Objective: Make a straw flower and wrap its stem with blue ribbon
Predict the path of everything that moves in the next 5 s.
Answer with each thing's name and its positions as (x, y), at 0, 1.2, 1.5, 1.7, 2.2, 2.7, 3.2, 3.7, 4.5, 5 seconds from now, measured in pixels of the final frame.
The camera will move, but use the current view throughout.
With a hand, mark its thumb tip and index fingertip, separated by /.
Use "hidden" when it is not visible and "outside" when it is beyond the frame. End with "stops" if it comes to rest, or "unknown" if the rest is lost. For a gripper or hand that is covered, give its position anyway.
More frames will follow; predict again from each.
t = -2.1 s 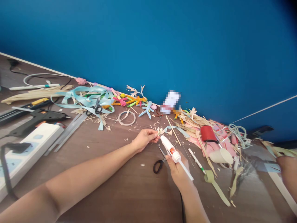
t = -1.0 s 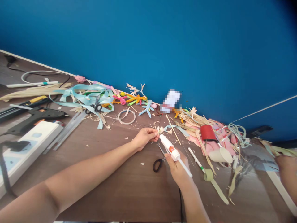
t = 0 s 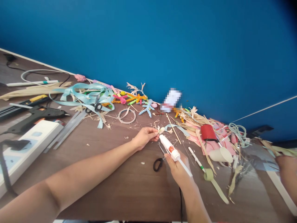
white hot glue gun: (170, 148) (174, 148) (171, 146) (172, 146) (171, 146) (176, 136) (174, 135) (173, 135) (183, 141) (187, 162)
right hand: (167, 153)/(169, 157) (169, 154)/(167, 158) (167, 152)/(166, 156) (167, 151)/(166, 153) (167, 151)/(167, 153) (164, 139)/(164, 137) (163, 138)/(161, 136) (162, 139)/(160, 138) (171, 144)/(174, 144) (181, 169)/(183, 166)

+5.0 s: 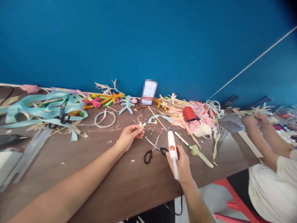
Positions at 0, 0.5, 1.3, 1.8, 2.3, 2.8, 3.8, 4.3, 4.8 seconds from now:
white hot glue gun: (172, 146) (157, 145) (156, 142) (156, 142) (153, 142) (154, 142) (184, 148) stops
right hand: (168, 154)/(169, 151) (151, 149)/(155, 153) (152, 144)/(155, 148) (151, 146)/(155, 149) (149, 147)/(157, 150) (150, 146)/(158, 149) (184, 154)/(188, 149) (189, 149)/(191, 146) (179, 124)/(178, 123)

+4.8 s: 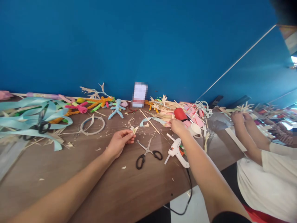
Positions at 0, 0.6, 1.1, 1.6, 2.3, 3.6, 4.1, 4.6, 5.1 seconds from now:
right hand: (171, 125)/(170, 124) (172, 124)/(171, 125) (134, 135)/(134, 135) (134, 134)/(134, 133) (136, 134)/(135, 135) (136, 135)/(136, 137) (137, 136)/(136, 138) (137, 137)/(135, 136) (137, 138)/(135, 139)

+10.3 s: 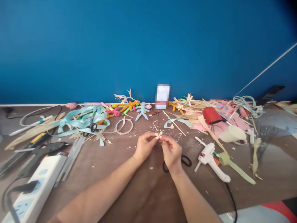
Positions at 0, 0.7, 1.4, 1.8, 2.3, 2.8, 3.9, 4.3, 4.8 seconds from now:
small straw flower: (159, 135) (157, 134) (158, 137) (158, 137) (159, 138) (162, 139) (162, 136) (161, 137) (167, 145)
left hand: (159, 138)/(159, 137) (160, 139)/(161, 138) (161, 141)/(161, 137) (161, 141)/(160, 139) (161, 139)/(161, 140) (164, 140)/(165, 141) (160, 138)/(163, 137) (160, 139)/(162, 139) (166, 144)/(168, 146)
right hand: (164, 142)/(160, 139) (161, 140)/(160, 139) (161, 140)/(160, 140) (161, 141)/(161, 140) (162, 142)/(163, 139) (168, 139)/(167, 134) (165, 141)/(163, 141) (162, 144)/(160, 145) (169, 138)/(167, 140)

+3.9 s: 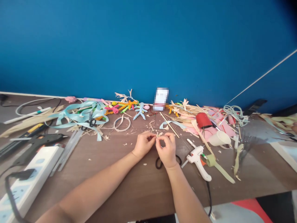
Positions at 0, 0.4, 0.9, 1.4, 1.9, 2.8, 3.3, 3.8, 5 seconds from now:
small straw flower: (158, 135) (157, 137) (161, 144) (163, 148) (159, 141) (157, 137) (156, 135) (155, 134) (157, 139)
white hot glue gun: (196, 156) (196, 156) (196, 156) (196, 156) (196, 156) (196, 156) (196, 158) (218, 168) (176, 156)
left hand: (156, 137)/(158, 137) (156, 138)/(158, 138) (161, 143)/(163, 145) (162, 147)/(163, 150) (161, 142)/(161, 143) (159, 141)/(159, 141) (159, 139)/(158, 139) (157, 138)/(157, 139) (159, 141)/(159, 142)
right hand: (160, 140)/(158, 140) (157, 142)/(155, 143) (164, 137)/(162, 140) (161, 139)/(163, 146) (163, 139)/(164, 142) (177, 145)/(174, 148) (200, 168)/(205, 160) (207, 175)/(198, 164) (172, 163)/(171, 162)

